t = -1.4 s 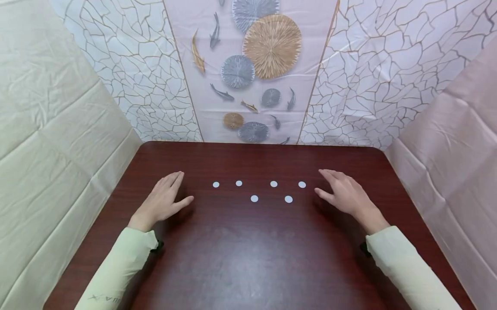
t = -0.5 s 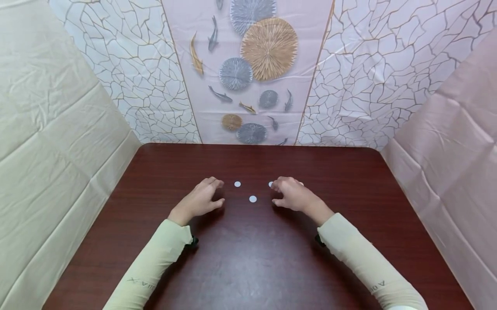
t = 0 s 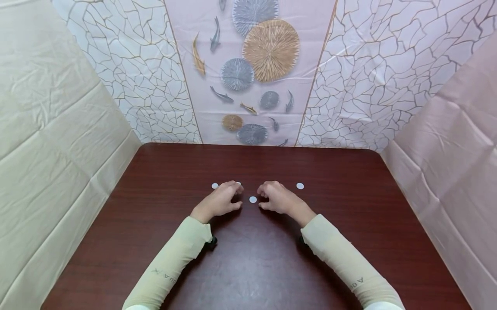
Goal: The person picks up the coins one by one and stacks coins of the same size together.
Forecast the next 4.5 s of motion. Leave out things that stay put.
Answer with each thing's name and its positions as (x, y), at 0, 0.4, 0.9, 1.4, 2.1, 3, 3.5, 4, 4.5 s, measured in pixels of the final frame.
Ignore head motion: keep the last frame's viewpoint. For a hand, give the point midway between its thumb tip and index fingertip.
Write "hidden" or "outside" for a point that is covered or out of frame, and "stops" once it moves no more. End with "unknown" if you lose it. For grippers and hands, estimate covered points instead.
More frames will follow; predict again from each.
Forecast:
right hand: (264, 199) (261, 199) (261, 200) (261, 201) (260, 204) (284, 194) (292, 199) stops

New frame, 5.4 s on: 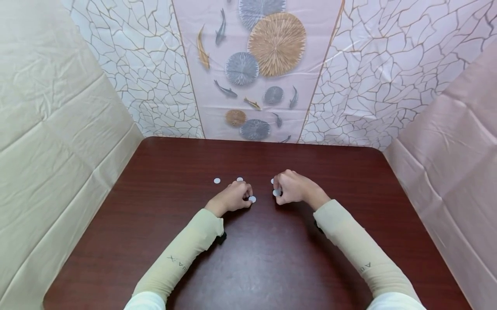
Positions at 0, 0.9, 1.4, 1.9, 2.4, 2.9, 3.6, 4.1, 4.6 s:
large silver coin: (276, 193) (255, 197) stops
right hand: (282, 194) (261, 197) (258, 199) (258, 199) (258, 200) (259, 199) (259, 199) (263, 196) (281, 194)

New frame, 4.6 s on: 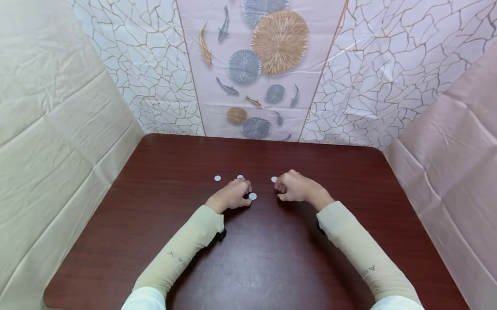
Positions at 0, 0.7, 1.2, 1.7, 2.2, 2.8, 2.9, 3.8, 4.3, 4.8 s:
medium silver coin: (302, 181) (302, 181) (302, 181) (301, 181) (300, 181) (302, 182) (302, 183) (298, 197) stops
right hand: (282, 192) (306, 184) (307, 181) (306, 182) (308, 183) (308, 185) (308, 186) (304, 199) stops

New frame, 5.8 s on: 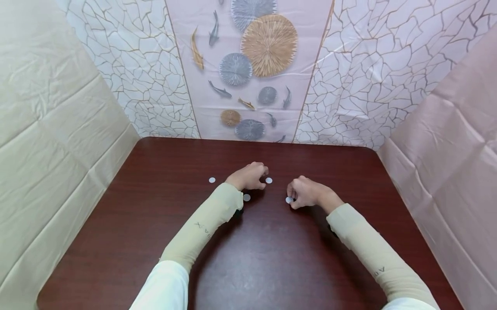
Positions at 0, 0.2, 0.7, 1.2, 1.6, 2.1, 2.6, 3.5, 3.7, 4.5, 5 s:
medium silver coin: (269, 180) (269, 180) (269, 181) (269, 181) (271, 181) (273, 180) (274, 183) (279, 195) (281, 197) (288, 200) (288, 200)
left hand: (271, 180) (272, 179) (274, 180) (273, 181) (274, 182) (276, 181) (277, 185) (282, 197) (285, 200) (290, 202) (289, 201)

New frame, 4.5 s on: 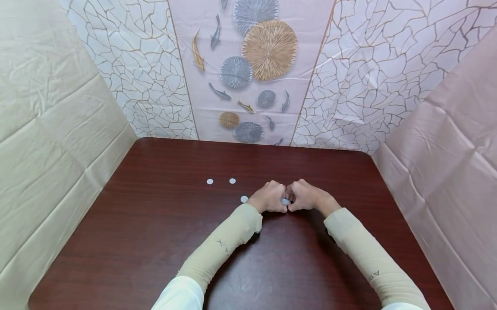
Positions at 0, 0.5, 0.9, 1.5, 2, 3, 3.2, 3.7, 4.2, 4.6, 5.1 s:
left hand: (287, 204) (287, 203) (288, 202) (288, 201) (288, 201) (260, 184) (249, 181) (225, 174) (213, 177) (215, 179) (216, 180)

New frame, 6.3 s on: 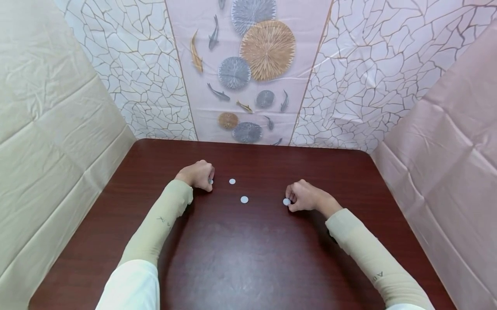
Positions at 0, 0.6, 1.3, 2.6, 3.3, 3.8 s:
small silver coin: (211, 182) (207, 188) (199, 197) stops
left hand: (215, 183) (210, 189) (202, 197) stops
right hand: (294, 203) (293, 203) (293, 203) (286, 191) (253, 181) (238, 180)

